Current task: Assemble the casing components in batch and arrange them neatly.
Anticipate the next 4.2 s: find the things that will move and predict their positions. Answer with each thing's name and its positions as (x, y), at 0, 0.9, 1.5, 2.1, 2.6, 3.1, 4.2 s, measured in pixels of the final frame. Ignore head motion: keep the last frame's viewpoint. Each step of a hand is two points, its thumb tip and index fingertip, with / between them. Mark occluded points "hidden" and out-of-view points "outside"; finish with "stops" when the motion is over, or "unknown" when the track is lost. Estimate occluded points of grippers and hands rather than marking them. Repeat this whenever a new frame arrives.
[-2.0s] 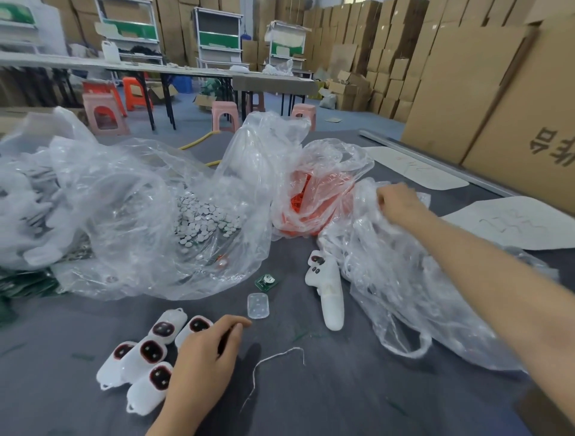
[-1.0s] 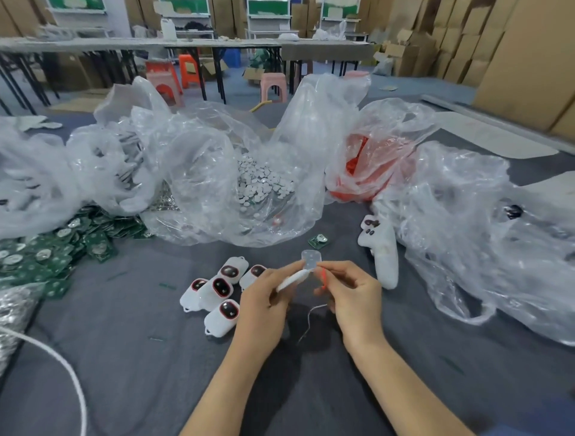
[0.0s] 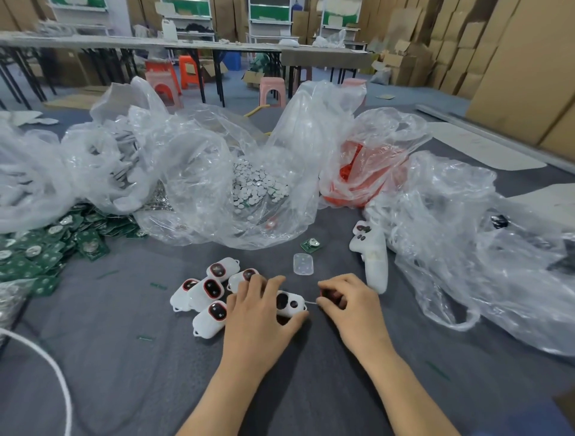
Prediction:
white plastic casing shell: (290, 304) (288, 305) (293, 307) (301, 317) (302, 318) stops
red oval trim ring: (329, 295) (324, 298) (308, 287) (296, 303) (299, 307) stops
left hand: (307, 309)/(287, 272) (293, 317)/(288, 260) (301, 319)/(287, 258) (277, 299)/(287, 268) (317, 330)/(296, 295) (293, 305)/(290, 296) (289, 316)/(292, 314)
right hand: (318, 299)/(316, 283) (329, 305)/(320, 286) (312, 295)/(309, 284) (300, 308)/(294, 295) (303, 310)/(296, 297) (303, 310)/(296, 300) (301, 314)/(297, 307)

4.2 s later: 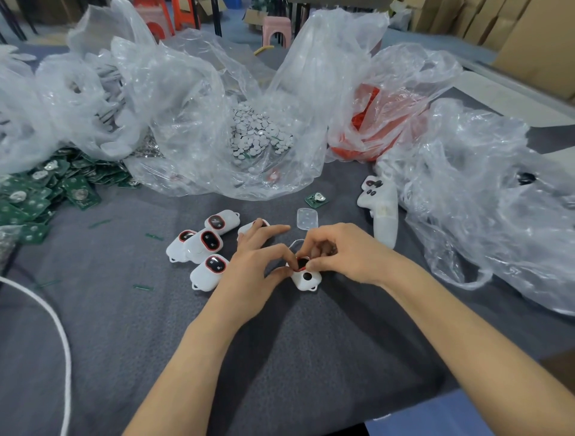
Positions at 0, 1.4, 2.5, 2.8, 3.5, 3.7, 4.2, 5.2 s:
left hand: (291, 270)/(294, 269) (289, 266)/(292, 264) (308, 266)/(297, 252) (290, 265)/(293, 247) (289, 264)/(295, 261) (290, 265)/(300, 258) (289, 270)/(304, 265) (292, 265)/(306, 259)
right hand: (303, 269)/(300, 262) (307, 264)/(307, 257) (297, 258)/(302, 255) (298, 256)/(309, 252) (313, 256)/(309, 258) (312, 256)/(311, 257) (307, 274)/(305, 264) (310, 258)/(310, 261)

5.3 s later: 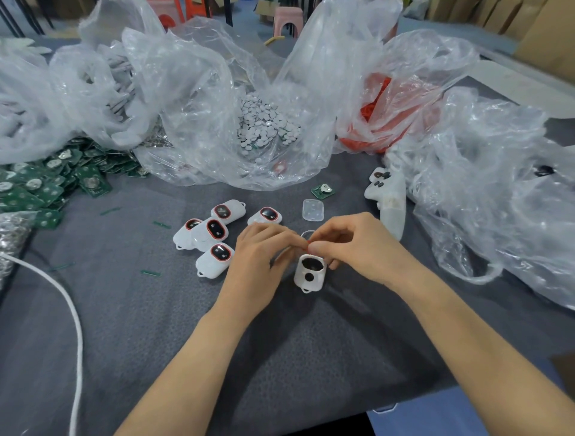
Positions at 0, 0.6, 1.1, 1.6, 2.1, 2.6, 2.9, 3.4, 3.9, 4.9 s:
red oval trim ring: (310, 246) (311, 262) stops
left hand: (295, 250)/(308, 247) (314, 280)/(314, 231) (315, 276)/(311, 225) (316, 276)/(314, 229) (318, 277)/(315, 236) (315, 279)/(307, 265) (317, 278)/(310, 263) (311, 280)/(312, 257) (311, 282)/(312, 253) (312, 292)/(307, 249)
right hand: (309, 248)/(308, 246) (307, 263)/(310, 256) (308, 268)/(307, 257) (309, 265)/(310, 257) (310, 268)/(310, 258) (305, 268)/(309, 262) (318, 268)/(312, 260) (317, 268)/(317, 256) (317, 268)/(315, 255) (320, 275)/(309, 243)

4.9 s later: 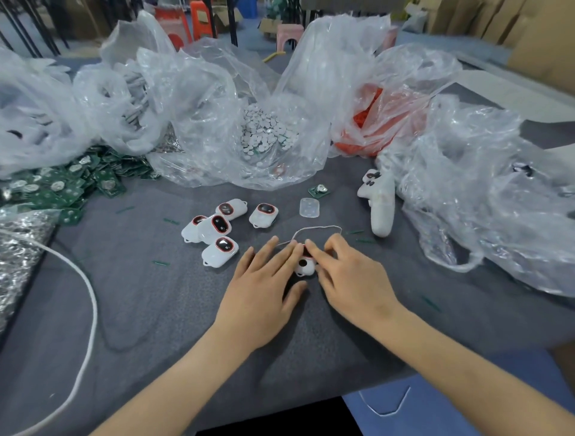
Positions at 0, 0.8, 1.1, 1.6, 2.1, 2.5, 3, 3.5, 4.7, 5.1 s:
white plastic casing shell: (305, 263) (310, 251) (311, 241) (332, 229) (322, 227) (309, 231) (281, 212) (284, 213) (297, 220) (297, 224)
red oval trim ring: (305, 252) (313, 243) (319, 235) (328, 222) (322, 221) (310, 224) (284, 206) (288, 208) (303, 218) (304, 222)
black oval lens insert: hidden hidden hidden (514, 175) (514, 173) (344, 188) (309, 201) (310, 212) (303, 218) (304, 222)
left hand: (306, 278)/(301, 240) (315, 273)/(300, 219) (318, 257)/(325, 240) (337, 226)/(343, 209) (315, 215)/(326, 209) (306, 221)/(325, 215) (289, 217)/(283, 193) (289, 220)/(287, 193) (303, 229)/(304, 202) (300, 231)/(303, 203)
right hand: (313, 264)/(303, 236) (330, 263)/(321, 230) (453, 194)/(439, 171) (512, 185)/(502, 186) (536, 160)/(528, 166) (346, 190)/(344, 174) (312, 209)/(310, 200) (307, 223)/(309, 207) (301, 224)/(305, 208) (306, 217)/(299, 215)

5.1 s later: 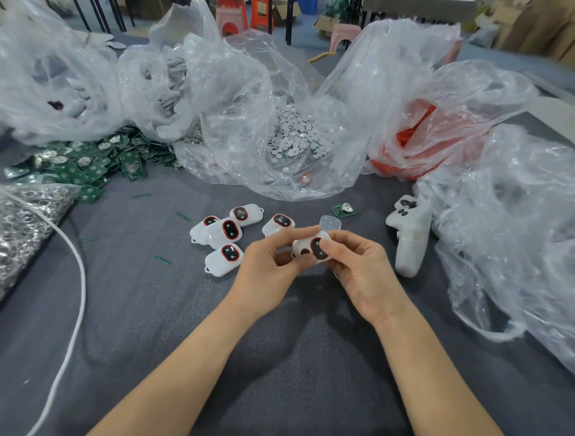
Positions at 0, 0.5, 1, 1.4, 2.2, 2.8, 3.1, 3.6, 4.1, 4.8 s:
white plastic casing shell: (311, 248) (304, 252) (304, 257) (298, 251) (287, 238) (283, 239) (281, 237) (283, 238) (293, 246) (300, 249)
red oval trim ring: (319, 248) (311, 251) (311, 254) (303, 247) (288, 233) (282, 232) hidden hidden hidden hidden
black oval lens insert: (319, 248) (311, 251) (311, 255) (303, 247) (288, 232) (282, 232) (278, 230) (280, 230) (290, 238) (295, 243)
small white round button: hidden hidden hidden hidden hidden (319, 226) (318, 240) (311, 246) (300, 252) hidden
left hand: (313, 255)/(322, 227) (297, 249)/(306, 242) (310, 252)/(315, 238) (299, 247)/(307, 238) (285, 231)/(291, 231) (282, 232)/(283, 229) (277, 230)/(280, 224) (276, 232)/(292, 225) (287, 239)/(305, 228) (292, 244)/(308, 234)
right hand: (322, 243)/(315, 239) (314, 249)/(315, 243) (316, 258)/(309, 243) (310, 249)/(305, 244) (293, 166)/(284, 168) (321, 232)/(322, 226) (319, 243)/(317, 234) (312, 249)/(313, 245) (297, 256)/(302, 255) (302, 252)/(301, 241)

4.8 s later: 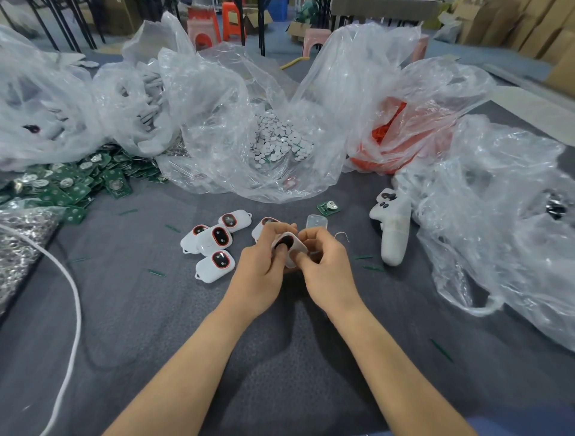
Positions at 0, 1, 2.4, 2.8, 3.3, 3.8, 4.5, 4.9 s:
white plastic casing shell: (290, 248) (297, 257) (298, 261) stops
black oval lens insert: (285, 243) (290, 256) (290, 262) stops
translucent plastic inner cover: (316, 222) (316, 222) (316, 226) (329, 225) (293, 240) (281, 233) (300, 240) (298, 234)
left hand: (282, 244)/(297, 233) (288, 253)/(294, 246) (298, 274)/(295, 248) (283, 252)/(287, 244) (283, 247)/(288, 240) (270, 239)/(276, 235) (268, 237)/(281, 218) (278, 242)/(284, 235)
right hand: (293, 251)/(291, 240) (301, 262)/(295, 250) (318, 233)/(319, 229) (343, 213)/(341, 214) (305, 234)/(301, 228) (353, 214)/(377, 166) (307, 239)/(307, 211) (306, 243)/(304, 224)

